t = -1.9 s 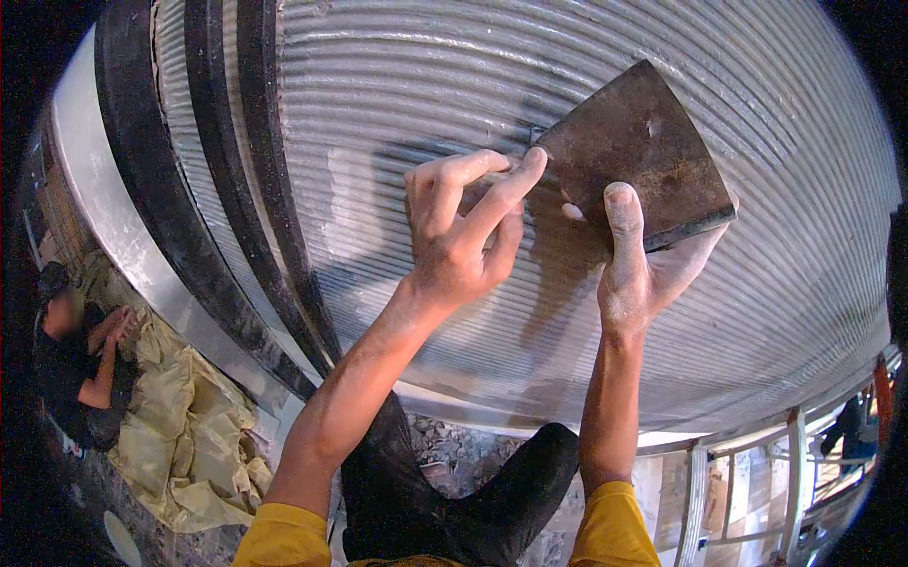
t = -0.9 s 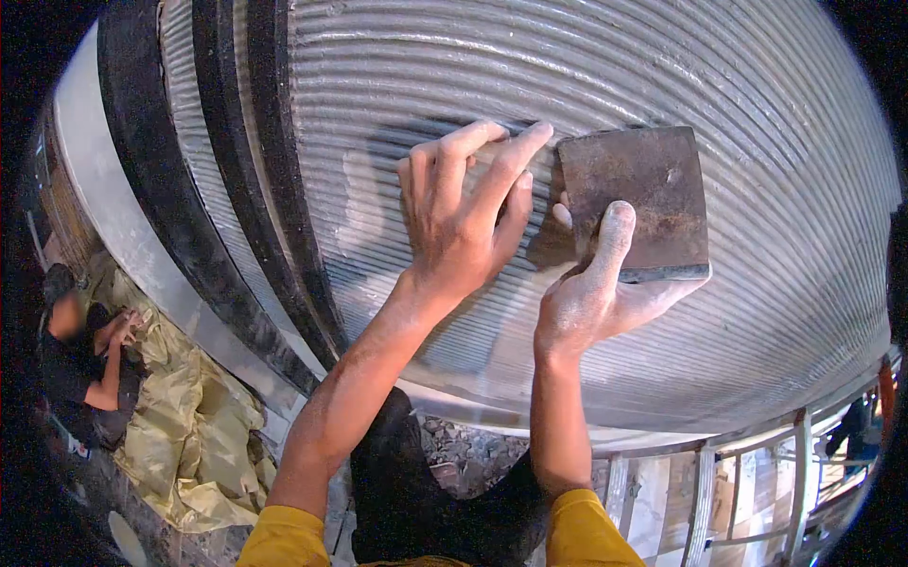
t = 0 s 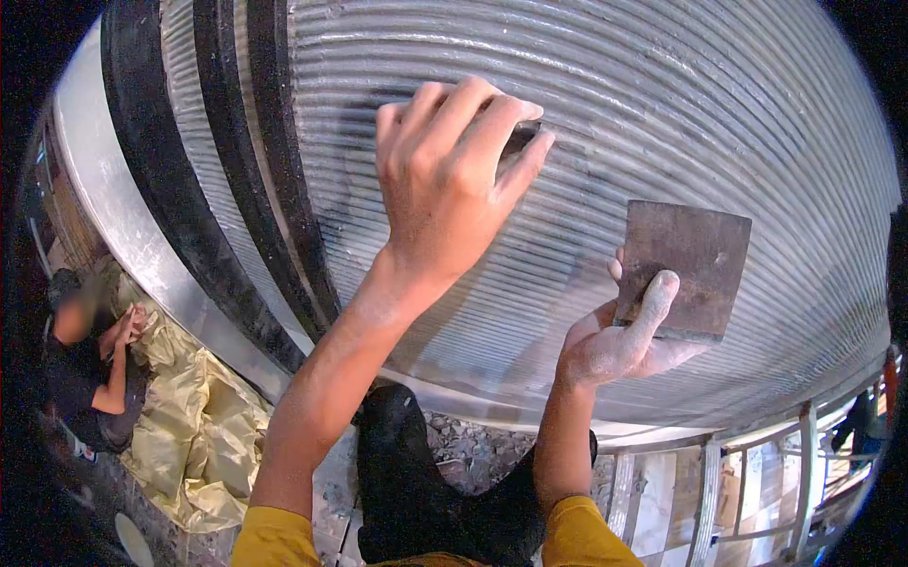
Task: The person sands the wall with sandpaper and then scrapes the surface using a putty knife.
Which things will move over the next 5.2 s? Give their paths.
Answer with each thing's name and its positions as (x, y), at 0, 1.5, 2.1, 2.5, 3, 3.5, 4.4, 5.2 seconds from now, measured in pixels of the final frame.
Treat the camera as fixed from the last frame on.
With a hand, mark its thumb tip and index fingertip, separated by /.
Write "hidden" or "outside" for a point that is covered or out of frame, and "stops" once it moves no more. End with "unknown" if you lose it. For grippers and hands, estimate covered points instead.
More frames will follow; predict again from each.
rusty square putty knife: (684, 269) (702, 273) (681, 177) (681, 131) (676, 130) (671, 131) (674, 127) (706, 131)
small dark piece of sandpaper: (514, 136) hidden (491, 138) (496, 146) (492, 165) (491, 166) (501, 161) (513, 136)
left hand: (541, 142)/(533, 122) (521, 124)/(507, 128) (503, 164)/(532, 143) (523, 180)/(558, 153) (520, 188)/(568, 165) (515, 188)/(568, 164) (521, 190)/(565, 165) (547, 162)/(566, 142)
right hand: (672, 273)/(714, 274) (689, 272)/(736, 281) (665, 193)/(720, 189) (670, 155)/(724, 121) (671, 152)/(721, 117) (669, 166)/(723, 122) (667, 150)/(723, 113) (705, 150)/(749, 126)

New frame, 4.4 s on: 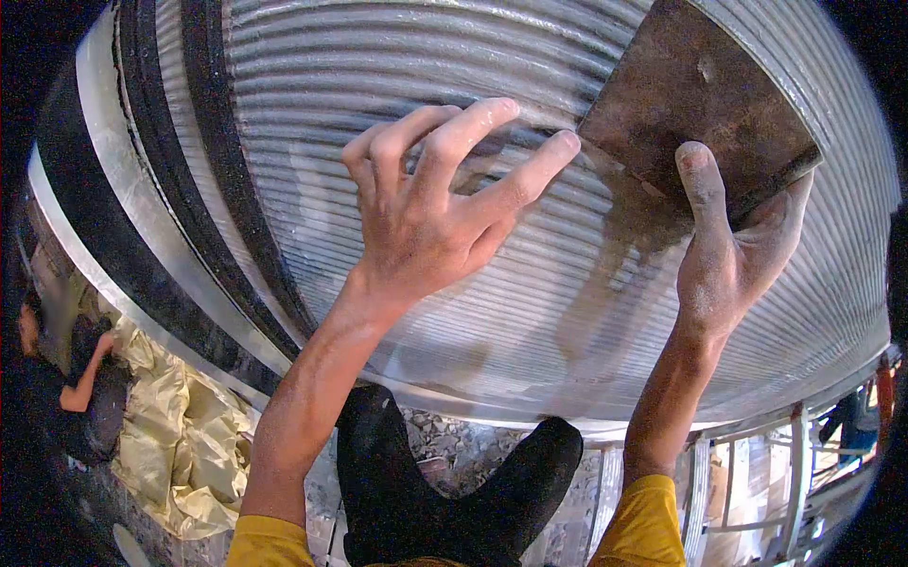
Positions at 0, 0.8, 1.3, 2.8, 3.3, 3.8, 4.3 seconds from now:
rusty square putty knife: (697, 113) (733, 123) (738, 127) (705, 121) (733, 124) (738, 127) (729, 128)
small dark piece of sandpaper: (475, 149) (489, 118) hidden (463, 174) hidden hidden hidden
left hand: (499, 185)/(556, 155) (533, 151)/(559, 125) (549, 130)/(564, 124) (497, 182)/(543, 160) (544, 125)/(556, 108) (516, 143)/(529, 132) (541, 150)/(554, 138)
right hand: (688, 142)/(754, 103) (733, 146)/(780, 122) (735, 150)/(780, 126) (698, 151)/(749, 107) (729, 132)/(774, 92) (733, 146)/(780, 119) (724, 145)/(770, 119)

